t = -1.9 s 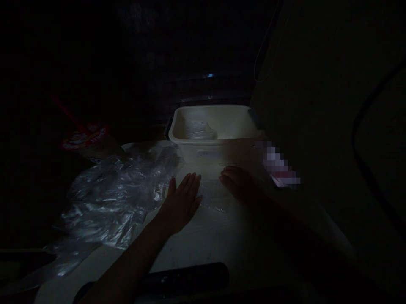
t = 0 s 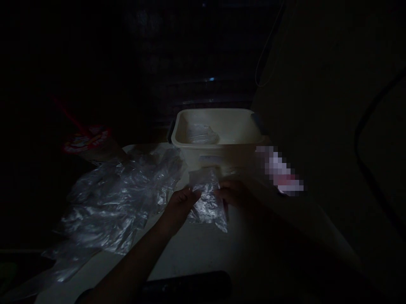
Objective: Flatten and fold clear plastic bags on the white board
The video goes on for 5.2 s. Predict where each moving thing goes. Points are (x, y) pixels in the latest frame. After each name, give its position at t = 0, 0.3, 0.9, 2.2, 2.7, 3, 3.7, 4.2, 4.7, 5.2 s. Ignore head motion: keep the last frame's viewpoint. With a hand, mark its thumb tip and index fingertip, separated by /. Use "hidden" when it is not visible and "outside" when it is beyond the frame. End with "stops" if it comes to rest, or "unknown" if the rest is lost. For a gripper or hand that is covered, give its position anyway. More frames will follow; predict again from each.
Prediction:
left hand: (202, 194)/(203, 199) (203, 194)/(206, 195) (197, 200)/(202, 198) (210, 214)/(211, 190) stops
right hand: (214, 191)/(220, 198) (212, 193)/(217, 203) (218, 193)/(211, 194) (204, 215)/(207, 187) stops

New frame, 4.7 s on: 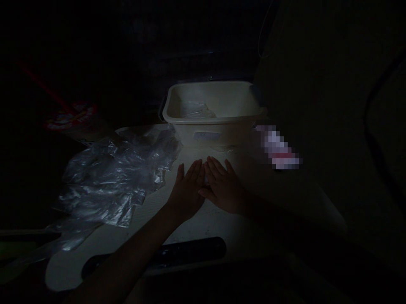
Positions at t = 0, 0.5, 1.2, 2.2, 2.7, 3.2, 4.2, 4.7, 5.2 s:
clear plastic bag: (205, 177) (205, 177) (211, 179) (205, 175) (200, 178) (201, 180) (211, 110) (189, 104) (191, 110)
left hand: (205, 188)/(206, 168) (205, 188)/(206, 168) (209, 186)/(209, 164) (200, 175)/(199, 167) (194, 171)/(194, 175) (194, 170)/(194, 175) (173, 162)/(168, 146) (178, 164)/(173, 148) (182, 165)/(175, 148)

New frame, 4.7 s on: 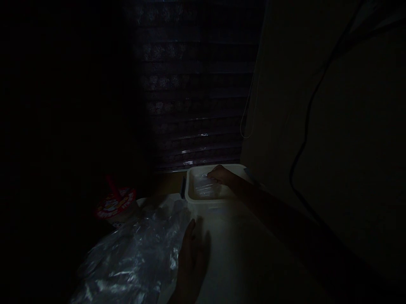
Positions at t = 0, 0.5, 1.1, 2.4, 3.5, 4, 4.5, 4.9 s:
clear plastic bag: hidden hidden hidden (213, 245) (222, 276) (215, 298) (232, 285) (236, 297)
left hand: (199, 243)/(192, 223) (203, 245)/(195, 224) (206, 249)/(214, 241) (203, 246)/(204, 244) (190, 284)/(182, 266) (199, 295)/(194, 280) (199, 271)/(187, 241) (211, 261)/(209, 267)
right hand: (207, 178)/(212, 179) (207, 172)/(209, 174) (223, 171)/(219, 171) (222, 245)/(219, 246) (241, 238)/(234, 233) outside/(222, 302) (244, 250)/(243, 257) (255, 243)/(249, 241)

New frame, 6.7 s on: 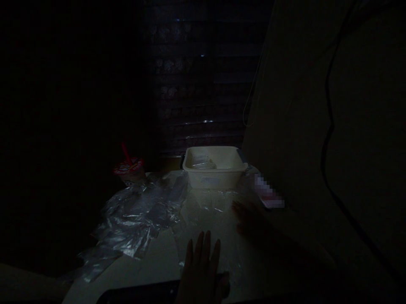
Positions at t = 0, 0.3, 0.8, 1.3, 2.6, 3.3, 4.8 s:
clear plastic bag: (211, 230) (211, 231) (210, 233) (211, 233) (210, 238) (213, 241) (213, 239)
left hand: (223, 276)/(223, 243) (227, 284)/(230, 251) (230, 293)/(231, 257) (233, 293)/(232, 258) unknown
right hand: (238, 227)/(230, 209) (227, 238)/(216, 218) (218, 235)/(208, 215) (214, 216)/(207, 203) (183, 215)/(184, 217) (195, 219)/(191, 209) (200, 251)/(191, 227)

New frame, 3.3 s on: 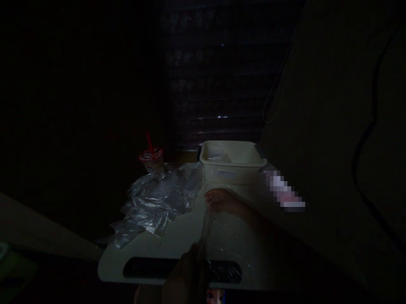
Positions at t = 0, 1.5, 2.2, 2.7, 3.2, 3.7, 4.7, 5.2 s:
clear plastic bag: (226, 230) (227, 229) (227, 228) (230, 227) (229, 225) (231, 224) stops
left hand: (195, 263)/(201, 244) (213, 270)/(213, 237) (215, 274)/(213, 236) (232, 275)/(237, 243) (260, 289)/(257, 248) (236, 238)/(238, 218) (232, 227)/(232, 212) (233, 228)/(234, 212)
right hand: (209, 208)/(205, 199) (213, 237)/(205, 215) (225, 219)/(217, 203) (259, 201)/(258, 202) (251, 197)/(249, 194) (233, 200)/(230, 196) (249, 199)/(242, 197) (249, 204)/(243, 198)

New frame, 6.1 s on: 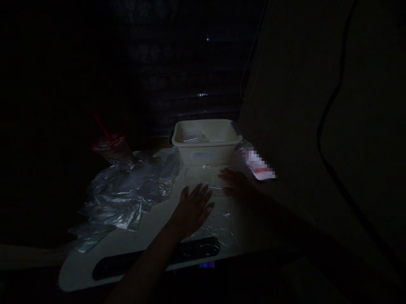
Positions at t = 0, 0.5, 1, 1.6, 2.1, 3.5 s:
clear plastic bag: (210, 203) (211, 203) (210, 203) (211, 203) (211, 203) (217, 210)
left hand: (211, 209)/(214, 193) (211, 209)/(214, 194) (211, 209)/(214, 194) (211, 209)/(214, 193) (211, 209)/(214, 194) (201, 246)/(209, 234)
right hand: (223, 189)/(219, 177) (225, 198)/(219, 176) (225, 195)/(221, 177) (230, 200)/(223, 183) (225, 188)/(221, 175) (242, 250)/(233, 238)

